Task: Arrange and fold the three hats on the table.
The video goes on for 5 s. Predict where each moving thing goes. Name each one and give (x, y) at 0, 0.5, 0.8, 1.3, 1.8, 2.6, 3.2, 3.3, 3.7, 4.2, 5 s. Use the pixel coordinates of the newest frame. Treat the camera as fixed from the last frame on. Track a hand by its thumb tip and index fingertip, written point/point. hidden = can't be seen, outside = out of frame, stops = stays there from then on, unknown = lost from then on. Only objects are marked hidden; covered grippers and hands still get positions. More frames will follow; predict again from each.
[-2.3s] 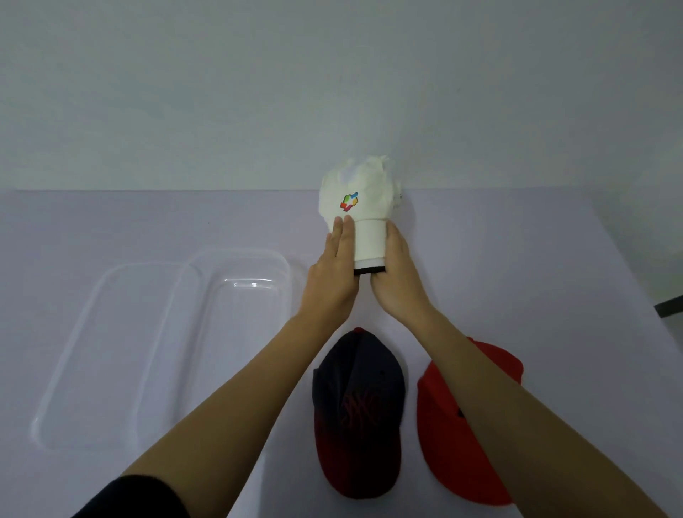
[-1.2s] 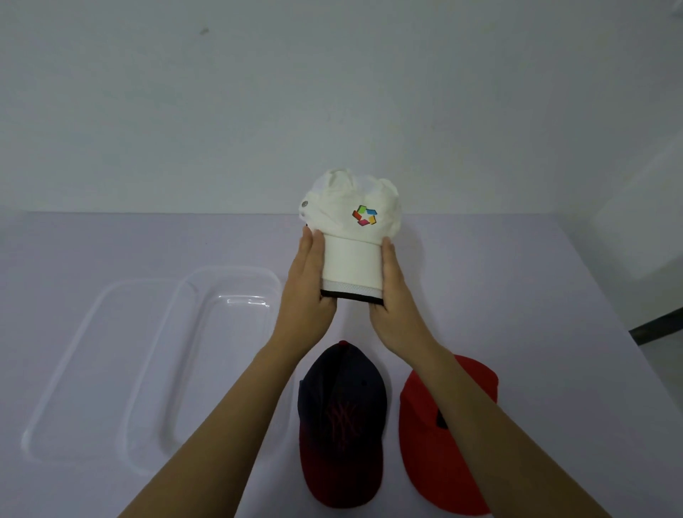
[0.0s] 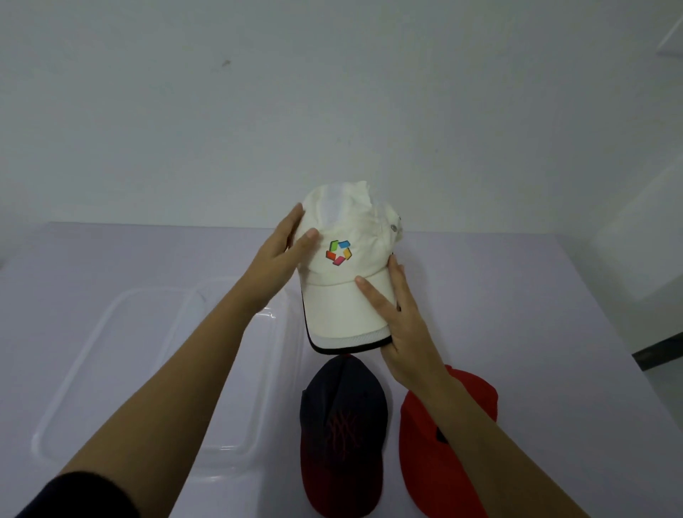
white cap with colorful star logo: (345, 269) (334, 293) (341, 311) (346, 323) (351, 316) (356, 311) (349, 309) (354, 312) (351, 317) (359, 320) (352, 300)
left hand: (315, 231)/(309, 210) (319, 229)/(310, 261) (340, 229)/(325, 263) (340, 257)/(341, 270) (336, 236)/(337, 251) (315, 269)/(322, 279) (310, 280)/(327, 281) (314, 281)/(336, 284) (313, 290)/(316, 292) (333, 295)/(346, 298) (331, 308)/(331, 306)
right hand: (365, 315)/(358, 271) (377, 356)/(351, 294) (368, 278)/(368, 244) (373, 266)/(369, 274) (422, 271)/(376, 273) (383, 302)/(381, 281) (396, 296)/(378, 291) (390, 297)/(371, 300) (405, 306)/(381, 303) (410, 291)/(377, 306) (357, 310)/(374, 299)

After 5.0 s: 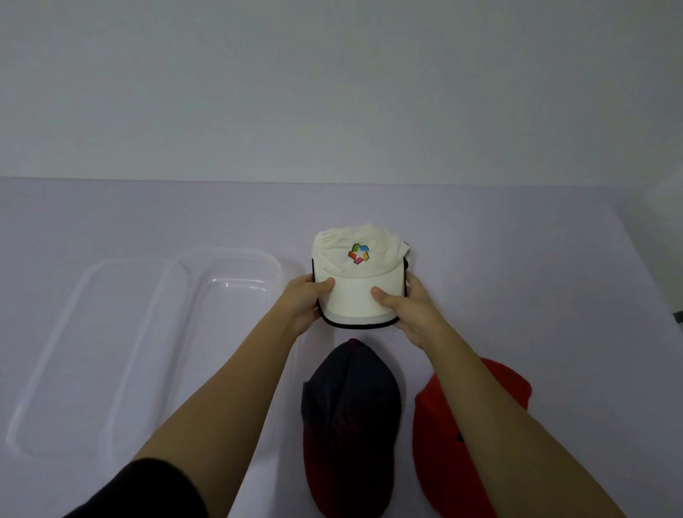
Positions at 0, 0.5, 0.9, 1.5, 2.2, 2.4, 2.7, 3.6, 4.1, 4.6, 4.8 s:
white cap with colorful star logo: (360, 274) (359, 278) (359, 278) (354, 285) (352, 289) (351, 291) (352, 293) (345, 294) (353, 291) stops
left hand: (335, 285)/(335, 281) (331, 281)/(314, 262) (338, 249)/(338, 237) (337, 247)/(341, 247) (334, 248)/(327, 255) (330, 250)/(325, 255) (320, 257)/(320, 255) (328, 248)/(325, 254) (349, 231)/(344, 221) (448, 371)/(434, 366) (453, 369)/(452, 383)
right hand: (367, 288)/(386, 272) (373, 291)/(395, 275) (369, 260)/(377, 228) (362, 253)/(359, 247) (372, 250)/(377, 256) (382, 245)/(382, 256) (384, 250)/(381, 260) (365, 250)/(363, 248) (393, 241)/(384, 230) (567, 394)/(543, 381) (530, 384)/(504, 388)

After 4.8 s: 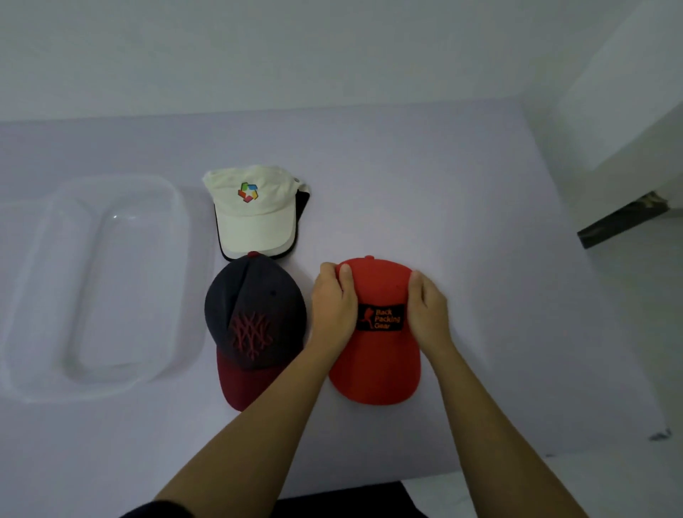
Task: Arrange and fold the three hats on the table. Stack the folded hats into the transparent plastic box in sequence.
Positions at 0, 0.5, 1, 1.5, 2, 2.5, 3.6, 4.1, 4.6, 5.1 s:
navy cap with maroon brim: (254, 327) (254, 327) (254, 327) (254, 327) (254, 327) (248, 343) (62, 303) (53, 318) (95, 314) (101, 315)
red cap with black patch: (376, 329) (371, 320) (370, 320) (370, 313) (362, 311) stops
left hand: (343, 264)/(347, 279) (332, 256)/(334, 274) (338, 253)/(343, 265) (344, 244)/(342, 243) (213, 270)/(206, 263) (209, 278)/(212, 311) (37, 197)/(63, 214) (56, 248)/(66, 269) (86, 250)/(87, 244) (79, 201)/(81, 173)
right hand: (417, 271)/(398, 280) (417, 258)/(403, 283) (404, 253)/(401, 276) (404, 246)/(393, 256) (266, 272)/(280, 257) (262, 275)/(261, 294) (132, 195)/(123, 210) (148, 337)/(170, 315) (150, 344)/(170, 317) (163, 266)/(191, 238)

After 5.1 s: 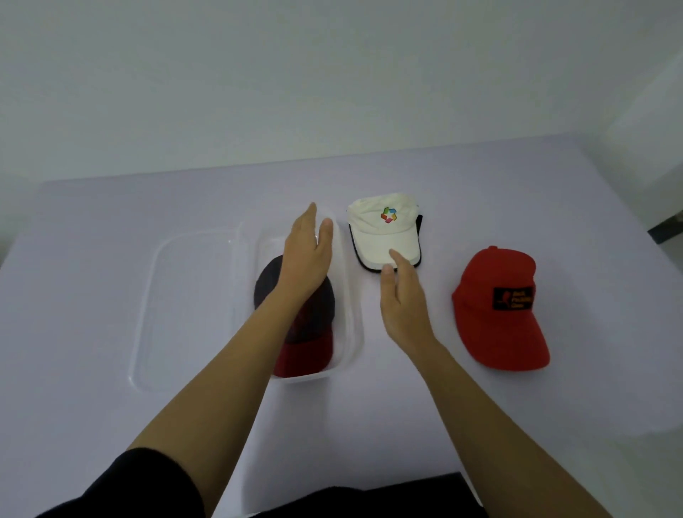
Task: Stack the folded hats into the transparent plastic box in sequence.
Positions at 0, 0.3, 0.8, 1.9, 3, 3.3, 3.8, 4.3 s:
navy cap with maroon brim: (306, 318) (306, 318) (306, 318) (306, 318) (286, 320) (288, 318) stops
red cap with black patch: (499, 309) (499, 309) (503, 315) (320, 231) (278, 237) (283, 248) (282, 244) (280, 241)
left hand: (325, 221)/(310, 203) (448, 247)/(420, 233) (506, 297)/(482, 271) (301, 216)/(303, 200) (270, 237)/(275, 228) (277, 268)/(278, 268) (268, 258)/(268, 229) (258, 281)/(258, 276)
right hand: (385, 267)/(390, 248) (500, 252)/(512, 232) (513, 307)/(506, 266) (365, 278)/(395, 234) (282, 313)/(286, 263) (284, 305)/(289, 262) (283, 300)/(302, 239) (294, 292)/(307, 270)

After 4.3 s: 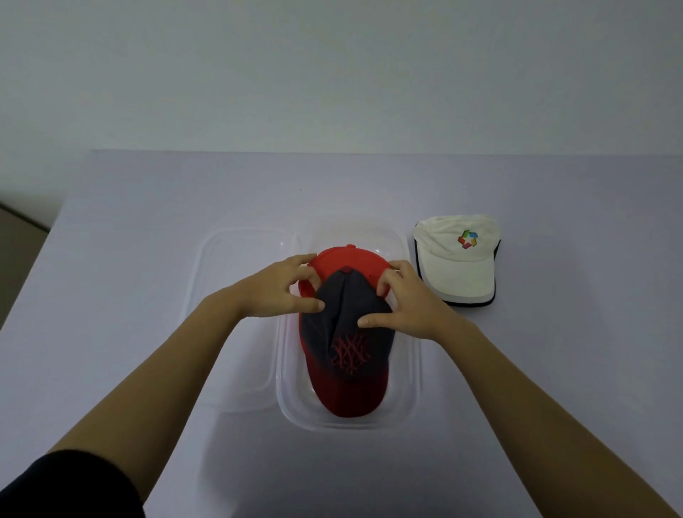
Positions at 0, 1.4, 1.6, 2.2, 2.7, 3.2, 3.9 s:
white cap with colorful star logo: (457, 257) (461, 261) (463, 261) (500, 238) (424, 239) (348, 218) (344, 183)
red cap with black patch: (349, 262) (407, 274) (407, 274) (407, 274) (407, 274) (407, 274) (334, 268)
left hand: (320, 306)/(319, 297) (451, 249)/(441, 218) (463, 243)/(455, 233) (497, 211)/(488, 181) (410, 206)/(403, 195) (329, 193)/(326, 173) (321, 169)/(309, 145)
right hand: (359, 324)/(374, 297) (474, 270)/(515, 237) (475, 269)/(513, 238) (531, 232)/(516, 215) (462, 224)/(441, 199) (392, 215)/(391, 208) (346, 329)/(361, 258)

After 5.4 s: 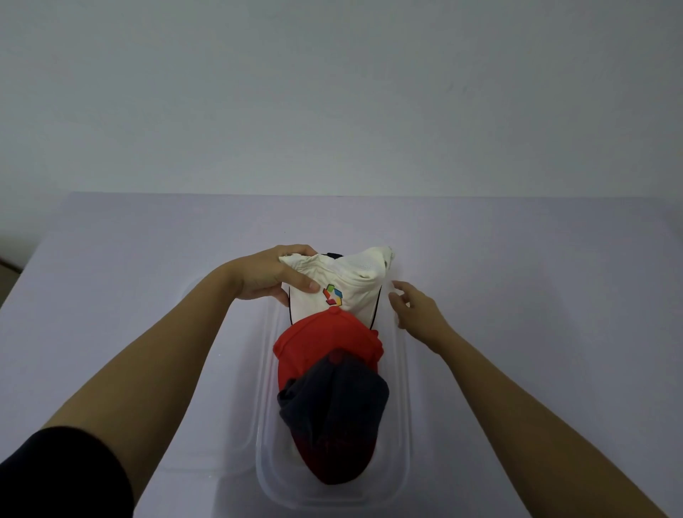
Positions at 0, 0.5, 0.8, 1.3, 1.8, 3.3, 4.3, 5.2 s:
white cap with colorful star logo: (336, 288) (337, 305) (338, 302) (332, 302) (331, 306) (327, 300) stops
navy cap with maroon brim: (334, 414) (334, 414) (334, 414) (334, 414) (334, 414) (334, 414) (325, 443) (303, 510)
transparent plastic box lid: (213, 374) (213, 374) (213, 374) (213, 374) (213, 374) (213, 374) (213, 374) (154, 304)
left hand: (315, 292)/(321, 272) (317, 306)/(324, 286) (325, 304)/(326, 281) (317, 282)/(286, 288) (324, 279)/(309, 282) (304, 338)/(294, 335) (253, 377)/(246, 343) (102, 371)/(35, 325)
right hand: (392, 293)/(390, 282) (391, 290)/(389, 280) (379, 298)/(372, 266) (377, 277)/(373, 272) (362, 311)/(357, 291) (359, 329)/(372, 331) (357, 387)/(376, 354) (334, 363)/(356, 325)

